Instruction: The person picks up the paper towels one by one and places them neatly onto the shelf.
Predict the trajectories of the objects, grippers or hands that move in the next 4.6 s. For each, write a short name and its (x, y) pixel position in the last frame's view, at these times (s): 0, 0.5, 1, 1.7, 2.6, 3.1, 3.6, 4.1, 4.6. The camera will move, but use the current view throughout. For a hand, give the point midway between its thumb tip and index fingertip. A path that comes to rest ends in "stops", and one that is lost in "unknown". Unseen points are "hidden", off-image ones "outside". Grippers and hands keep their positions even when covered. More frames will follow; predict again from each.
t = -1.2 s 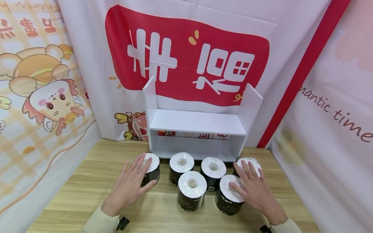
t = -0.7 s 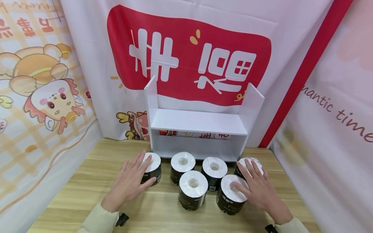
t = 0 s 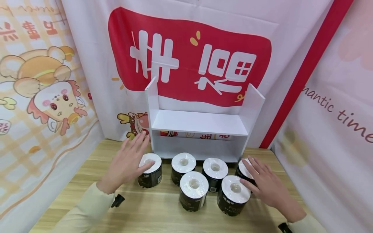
left hand: (149, 149) (147, 119) (150, 98) (154, 93) (151, 95) stops
right hand: (238, 170) (246, 170) (253, 173) (248, 174) (246, 177) stops

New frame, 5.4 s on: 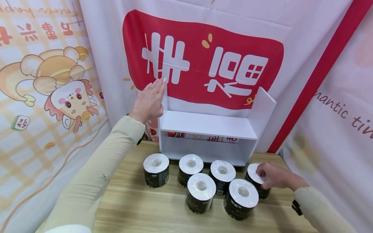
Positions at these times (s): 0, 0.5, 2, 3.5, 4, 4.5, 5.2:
black-wrapped paper roll: (258, 179) (262, 178) (263, 152) (250, 117) (249, 117) (247, 119) (246, 120)
right hand: (257, 182) (263, 180) (262, 152) (250, 116) (247, 117) (244, 119) (244, 118)

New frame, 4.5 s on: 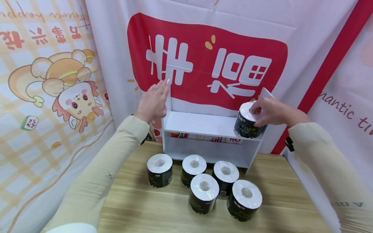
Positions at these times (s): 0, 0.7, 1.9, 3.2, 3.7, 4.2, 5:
right hand: (247, 120) (247, 119) (250, 116) (250, 148) (245, 169) (244, 191) (246, 205)

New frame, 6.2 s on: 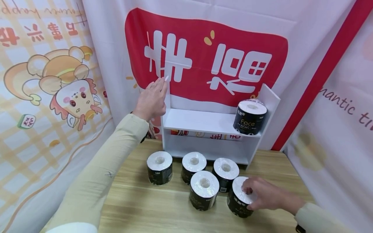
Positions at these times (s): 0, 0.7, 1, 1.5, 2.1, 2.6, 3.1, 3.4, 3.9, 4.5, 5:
black-wrapped paper roll: (244, 197) (243, 199) (245, 202) (248, 199) (247, 180) (244, 157) (239, 137) (235, 127) (231, 116) (229, 108) (228, 110)
right hand: (243, 200) (246, 201) (247, 201) (250, 198) (248, 180) (244, 159) (239, 139) (236, 129) (231, 117) (229, 108) (226, 109)

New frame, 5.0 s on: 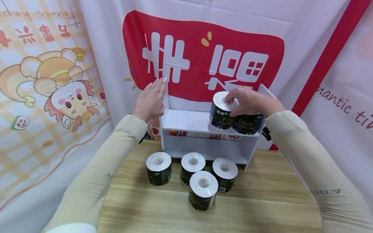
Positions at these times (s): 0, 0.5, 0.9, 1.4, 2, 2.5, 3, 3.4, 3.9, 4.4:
black-wrapped paper roll: (225, 110) (222, 114) (221, 116) stops
right hand: (223, 109) (221, 113) (220, 115) (220, 114) (221, 113) (223, 112) (227, 114) (228, 125) (228, 140) (226, 153)

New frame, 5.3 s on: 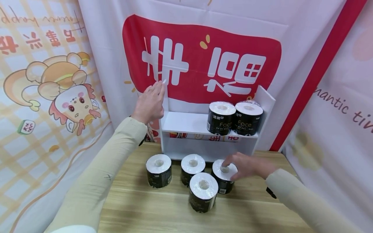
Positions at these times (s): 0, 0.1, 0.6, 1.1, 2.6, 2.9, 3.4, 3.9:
black-wrapped paper roll: (224, 177) (224, 177) (224, 177) (224, 177) (224, 177) (224, 177) (228, 178) (232, 178)

